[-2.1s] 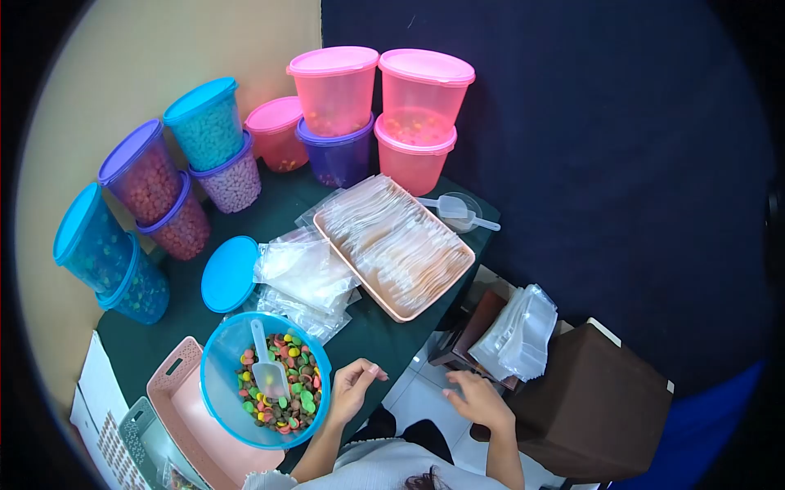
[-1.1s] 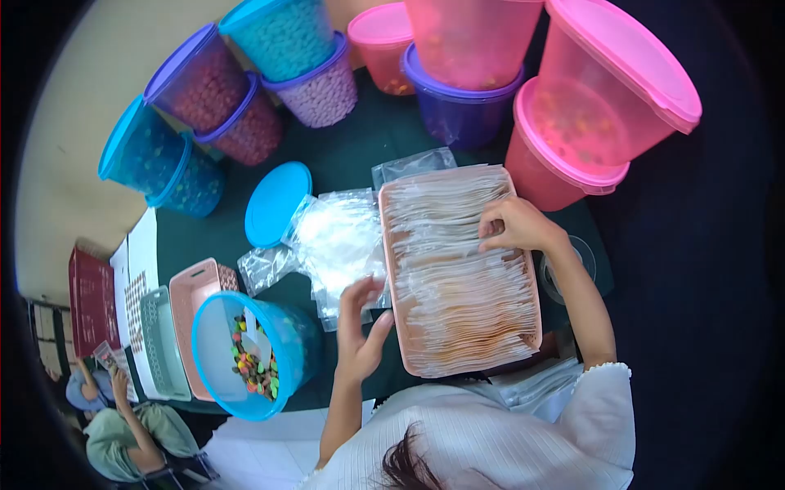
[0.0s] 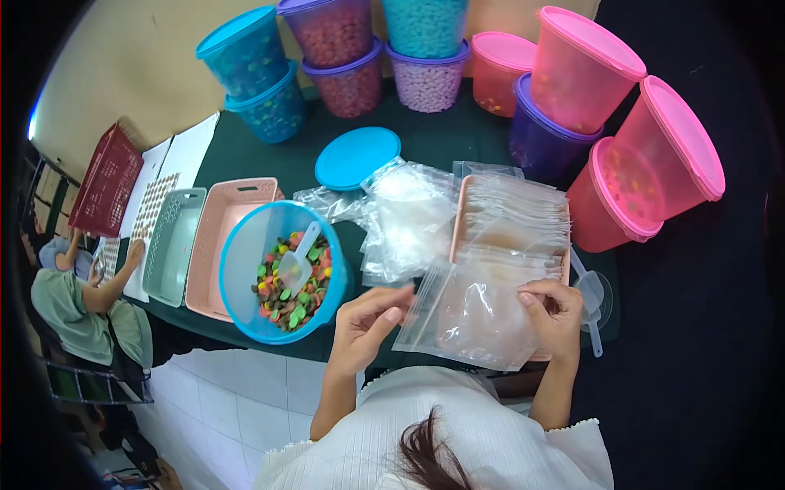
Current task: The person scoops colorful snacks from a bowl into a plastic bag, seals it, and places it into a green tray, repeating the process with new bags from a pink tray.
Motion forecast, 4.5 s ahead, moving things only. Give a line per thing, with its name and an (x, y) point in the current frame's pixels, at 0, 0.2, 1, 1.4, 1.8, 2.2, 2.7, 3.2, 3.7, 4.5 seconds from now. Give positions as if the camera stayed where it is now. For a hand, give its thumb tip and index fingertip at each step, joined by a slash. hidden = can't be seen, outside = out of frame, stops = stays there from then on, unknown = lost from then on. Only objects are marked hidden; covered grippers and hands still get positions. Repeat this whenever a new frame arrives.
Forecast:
clear plastic scoop: (297, 265) (297, 265) (297, 265) (297, 265) (297, 265) (297, 265) (297, 265) (297, 265) (292, 271) (304, 231)
clear zip bag: (469, 318) (426, 362) (220, 391) (204, 360) (232, 339) (232, 315) (236, 297) (217, 294) (194, 309) (213, 330)
left hand: (392, 313)/(401, 282) (364, 362)/(379, 344) (244, 444)/(232, 442) (232, 420)/(220, 418) (208, 331)/(197, 309) (204, 309)/(196, 300) (207, 282)/(210, 295) (195, 310)/(163, 256) (204, 341)/(201, 274) (225, 364)/(216, 294)
right hand: (519, 294)/(522, 288) (471, 336)/(473, 330) (237, 449)/(237, 433) (241, 398)/(222, 387) (269, 375)/(257, 368) (261, 349)/(255, 341) (258, 315)/(261, 313) (240, 293)/(236, 271) (268, 268)/(272, 246) (303, 240)/(294, 233)

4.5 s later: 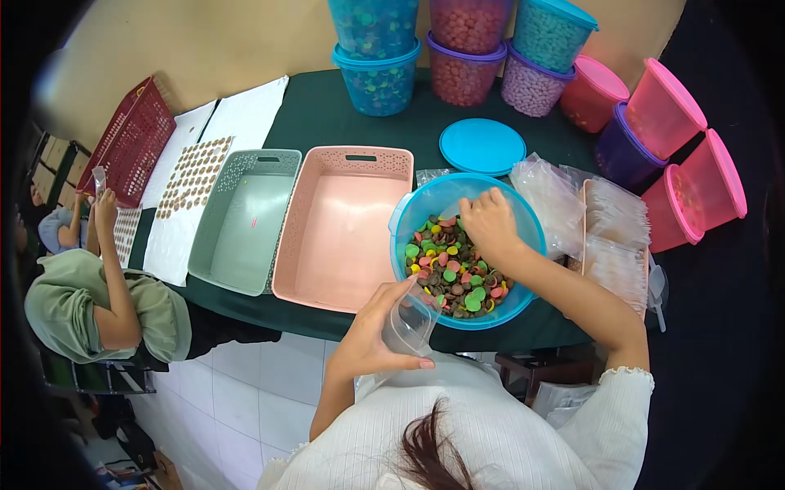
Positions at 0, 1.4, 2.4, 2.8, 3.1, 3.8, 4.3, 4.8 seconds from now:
clear plastic scoop: (454, 211) (466, 266) (498, 228) (508, 285) (481, 297) (461, 257) (461, 250) (471, 255)
clear zip bag: (410, 325) (367, 309) (380, 286) (397, 311) (399, 312) (403, 308) (426, 276) (431, 282)
left hand: (431, 367)/(416, 276) (402, 363)/(366, 260) (401, 335)/(386, 251) (416, 354)/(405, 275) (420, 353)/(406, 274) (433, 347)/(402, 265) (462, 309)/(430, 242) (469, 316)/(436, 245)
right hand: (479, 219)/(475, 211) (484, 253)/(489, 263) (534, 212)/(541, 216) (513, 262)/(513, 256) (492, 272)/(492, 268) (486, 238)/(495, 246) (504, 216)/(515, 221) (507, 225)/(513, 231)

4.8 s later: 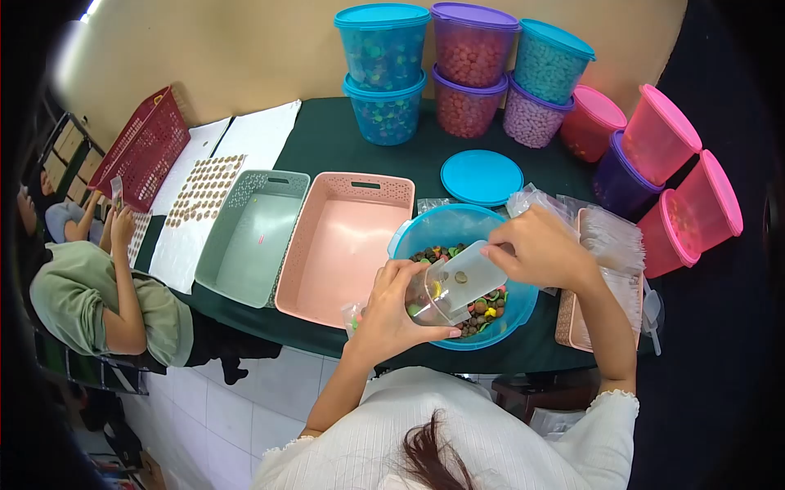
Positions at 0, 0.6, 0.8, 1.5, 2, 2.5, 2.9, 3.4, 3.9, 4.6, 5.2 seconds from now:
clear plastic scoop: (462, 279) (473, 305) (471, 306) (455, 265) (451, 267) (470, 263) (479, 239) (473, 265) (492, 226) (468, 293) (474, 292)
clear zip bag: (422, 301) (363, 338) (396, 354) (410, 385) (405, 368) (395, 345) (418, 332) (427, 337) (430, 336) (395, 367) (283, 447)
left hand: (456, 334)/(428, 268) (304, 351)/(361, 275) (315, 352)/(384, 289) (349, 374)/(399, 328) (353, 341)/(403, 314) (333, 303)/(411, 295) (391, 266)/(462, 288) (407, 272)/(470, 291) (373, 301)/(431, 294) (351, 392)/(367, 321) (253, 447)/(265, 418)
right hand: (492, 251)/(499, 257) (496, 273)/(498, 261) (485, 290)/(482, 275) (474, 257)/(471, 248) (466, 264)/(469, 256) (476, 251)/(491, 248) (489, 209)/(503, 207) (492, 235)/(499, 226) (520, 208)/(530, 210) (466, 330)/(459, 313) (291, 427)/(281, 417)

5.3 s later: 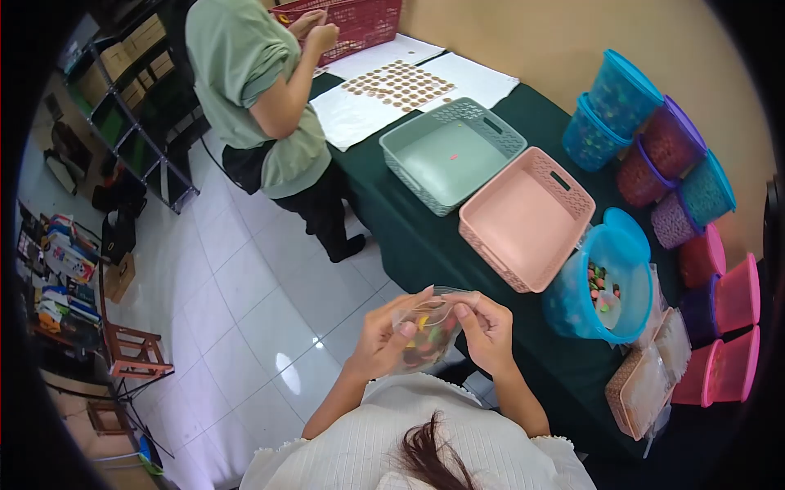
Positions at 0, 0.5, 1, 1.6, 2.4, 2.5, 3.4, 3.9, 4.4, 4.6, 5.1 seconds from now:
clear zip bag: (424, 334) (373, 320) (379, 214) (388, 161) (416, 167) (422, 170) (482, 145) (456, 157) stops
left hand: (409, 319)/(430, 294) (340, 290)/(348, 288) (376, 187)/(374, 182) (387, 134)/(388, 131) (412, 131)/(423, 139) (418, 134)/(430, 139) (364, 111)/(384, 118) (386, 171)/(391, 173) (460, 299)/(475, 292) (503, 382)/(513, 379) (635, 390)/(640, 390)
right hand: (455, 309)/(443, 299) (388, 287)/(382, 287) (381, 185)/(377, 179) (396, 132)/(396, 128) (440, 141)/(435, 142) (448, 147)/(443, 148) (518, 140)/(512, 142) (474, 196)/(487, 187) (482, 299)/(487, 294) (518, 394)/(524, 388) (551, 454)/(555, 452)

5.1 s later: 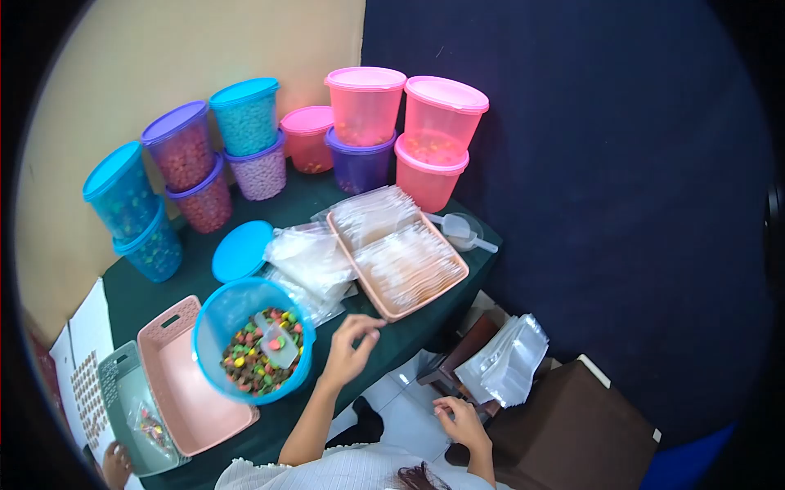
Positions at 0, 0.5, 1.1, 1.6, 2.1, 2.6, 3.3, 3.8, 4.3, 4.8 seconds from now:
clear zip bag: hidden hidden (380, 218) (375, 187) (384, 252) (307, 397) (263, 480) (212, 447) (179, 434) (191, 427)
left hand: (376, 334)/(379, 325) (367, 237)/(359, 226) (404, 252)/(372, 247) (386, 236)/(361, 227) (370, 276)/(366, 267) (328, 427)/(327, 438) (308, 471)/outside (254, 445)/(243, 454) (160, 439)/(146, 428) (166, 425)/(154, 413)
right hand: (437, 411)/(437, 404) (449, 318)/(445, 314) (391, 224)/(385, 212) (392, 179)/(391, 184) (387, 241)/(383, 236) (338, 414)/(324, 379) (290, 475)/(266, 470) (242, 443)/(220, 435) (205, 431)/(188, 413) (219, 436)/(218, 417)

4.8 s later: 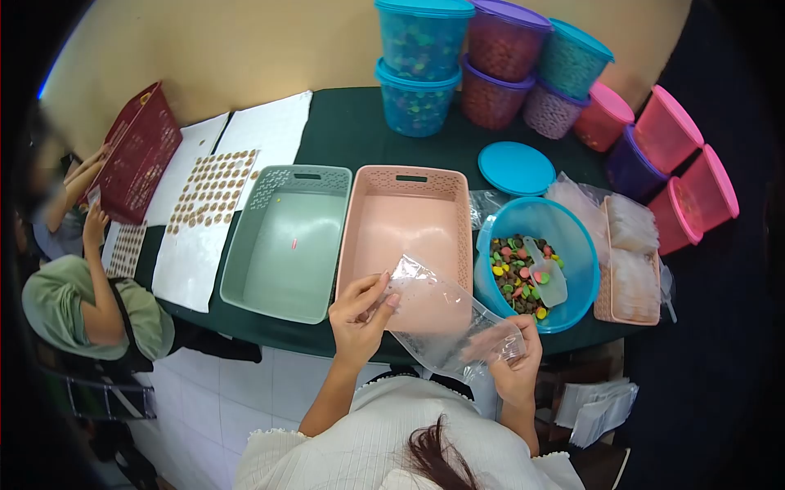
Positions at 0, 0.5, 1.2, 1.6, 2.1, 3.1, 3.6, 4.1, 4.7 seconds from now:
clear plastic scoop: (547, 278) (547, 278) (547, 278) (547, 278) (547, 278) (538, 248) (505, 237) (510, 261) (543, 285)
clear zip bag: (448, 321) (456, 332) (518, 321) (551, 318) (542, 350) (498, 363) (521, 356) (528, 353) (528, 363)
left hand: (394, 297)/(388, 276) (399, 299)/(388, 304) (451, 309)/(449, 325) (479, 333)/(474, 335) (578, 362)/(568, 293) (514, 390)/(501, 324) (537, 381)/(519, 317) (546, 379)/(521, 317) (537, 395)/(528, 324)
right hand: (487, 349)/(501, 328) (509, 346)/(507, 321) (563, 309)/(554, 289) (585, 288)/(584, 277) (566, 317)/(557, 305) (553, 242)/(550, 235) (528, 237)/(521, 226) (524, 251)/(511, 246) (547, 265)/(542, 268)

